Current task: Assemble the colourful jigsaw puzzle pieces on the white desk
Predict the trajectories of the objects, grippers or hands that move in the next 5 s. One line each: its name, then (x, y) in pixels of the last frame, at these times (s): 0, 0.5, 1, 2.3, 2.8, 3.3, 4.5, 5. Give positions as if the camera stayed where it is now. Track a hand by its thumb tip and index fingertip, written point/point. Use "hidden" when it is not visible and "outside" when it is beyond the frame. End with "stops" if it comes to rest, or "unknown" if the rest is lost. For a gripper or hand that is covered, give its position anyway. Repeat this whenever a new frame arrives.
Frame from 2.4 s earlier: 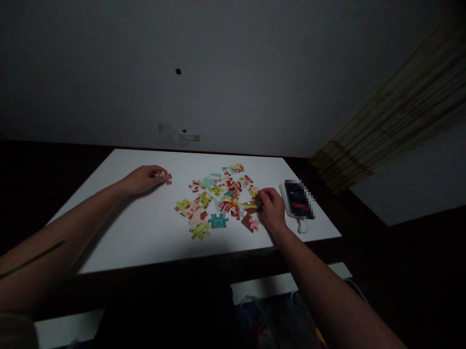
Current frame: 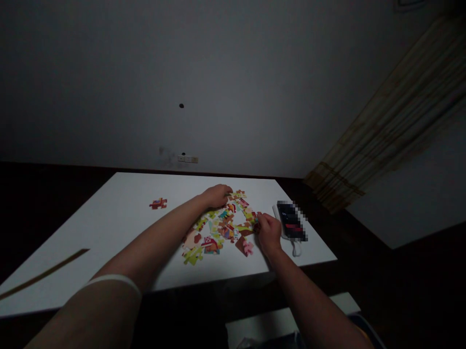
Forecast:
left hand: (227, 199)/(232, 195) (232, 201)/(237, 193) (221, 196)/(224, 186) (206, 206)/(215, 198) (213, 201)/(216, 196) (215, 202)/(220, 200) (189, 257)/(197, 237) (193, 253)/(190, 228)

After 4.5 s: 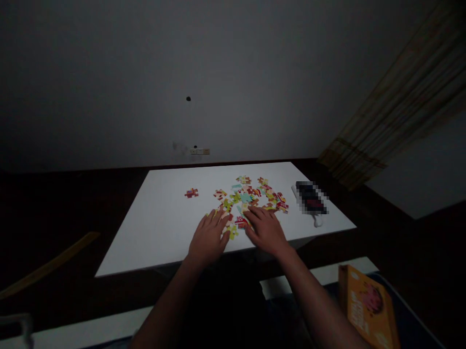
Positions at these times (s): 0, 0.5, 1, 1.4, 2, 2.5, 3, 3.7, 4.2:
teal puzzle piece: hidden hidden hidden hidden hidden hidden (264, 225) (241, 237) (238, 238)
red puzzle piece with white lettering: (242, 222) (247, 225) (245, 228) (240, 232) (238, 243) (257, 231) (253, 231) (248, 230) hidden
left hand: (226, 231)/(230, 216) (229, 228)/(223, 210) (238, 231)/(240, 217) (215, 233)/(216, 217) (214, 233)/(217, 222) stops
right hand: (248, 223)/(245, 212) (258, 216)/(254, 208) (253, 237)/(246, 228) (247, 250)/(241, 233) (248, 250)/(241, 244) (265, 238)/(260, 232) (263, 229)/(267, 226) (259, 238)/(250, 230) (245, 256)/(237, 242)

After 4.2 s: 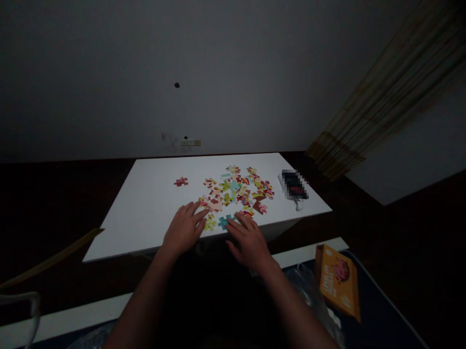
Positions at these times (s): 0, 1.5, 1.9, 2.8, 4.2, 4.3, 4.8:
teal puzzle piece: (226, 223) hidden hidden hidden (237, 201) (237, 201) hidden
right hand: (232, 239)/(225, 226) (246, 233)/(239, 226) (244, 208)/(246, 204) (242, 199)/(247, 194) (242, 207)/(238, 194) (241, 207)/(238, 196) (229, 214)/(225, 214)

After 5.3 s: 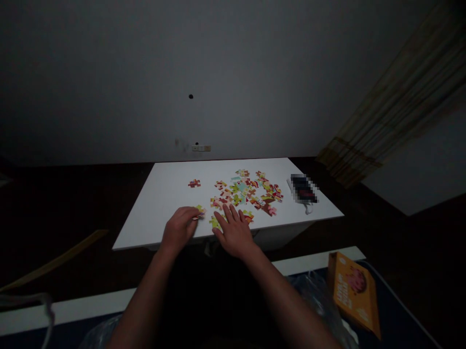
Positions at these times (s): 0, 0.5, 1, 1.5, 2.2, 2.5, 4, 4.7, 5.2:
red and orange puzzle piece with purple stripe: (194, 183) (194, 183) (194, 183) (194, 185) (191, 192) (188, 197) (188, 199) stops
purple, yellow and red puzzle piece: (199, 216) (186, 217) (186, 214) (186, 215) (181, 213) (176, 201) (180, 202) stops
lime green puzzle piece: (215, 222) (218, 211) stops
lime green puzzle piece: (200, 208) (200, 208) (206, 203) (209, 200) stops
left hand: (195, 218)/(201, 214) (183, 224)/(187, 208) (185, 222)/(181, 200) (184, 219)/(184, 204) (181, 215)/(181, 202) (175, 204)/(176, 193) (180, 205)/(185, 201) (183, 206)/(186, 202) (181, 205)/(183, 204)
right hand: (213, 230)/(213, 213) (220, 213)/(219, 202) (207, 208)/(204, 200) (198, 190)/(197, 181) (196, 192)/(196, 191) (192, 196)/(193, 195) (206, 161)/(209, 168) (284, 192)/(281, 190) unknown

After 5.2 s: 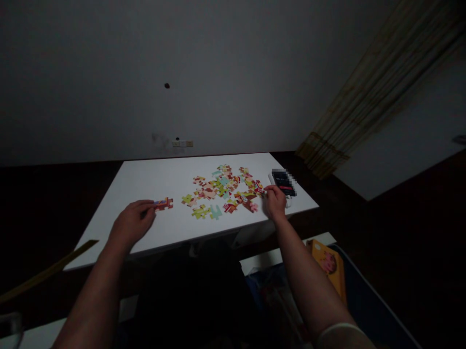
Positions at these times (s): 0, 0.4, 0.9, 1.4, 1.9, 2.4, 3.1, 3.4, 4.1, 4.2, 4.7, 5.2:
red and yellow puzzle piece with blue-white patch: (259, 190) (258, 190) (257, 188) (255, 190) (264, 189) (266, 187) (180, 188) (171, 197) (169, 201) (170, 200) (169, 201) (166, 201)
left hand: (155, 209)/(158, 207) (159, 220)/(159, 205) (159, 220)/(160, 206) (159, 219)/(158, 207) (158, 220)/(160, 207) (158, 221)/(160, 207) (156, 225)/(162, 212) (155, 225)/(161, 213) (156, 225)/(161, 214) (156, 225)/(161, 214) (155, 225)/(160, 214) (160, 223)/(162, 208)

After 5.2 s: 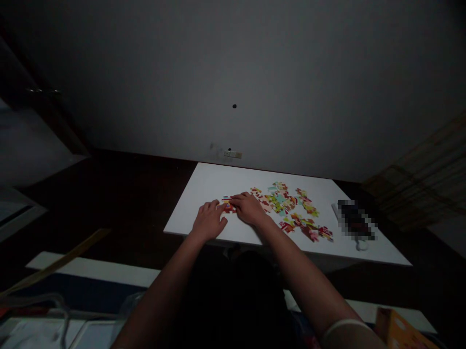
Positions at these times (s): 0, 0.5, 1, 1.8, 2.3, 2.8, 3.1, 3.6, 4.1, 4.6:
dark red puzzle piece: hidden hidden hidden (315, 224) (312, 224) (329, 228) (329, 227) (336, 227) (317, 225) (295, 204)
left hand: (224, 218)/(226, 206) (231, 213)/(228, 202) (231, 213)/(229, 204) (230, 212)/(228, 205) (230, 213)/(227, 206) (230, 213)/(227, 206) (230, 214)/(226, 206) (231, 213)/(227, 206) (222, 211)/(220, 195) (223, 211)/(224, 200)
right hand: (235, 206)/(226, 201) (235, 211)/(230, 203) (235, 214)/(233, 208) (324, 231)/(315, 224) (323, 231)/(315, 228) (336, 233)/(332, 223) (333, 233)/(331, 221) (338, 231)/(337, 221) (319, 224)/(320, 220) (299, 205)/(301, 200)

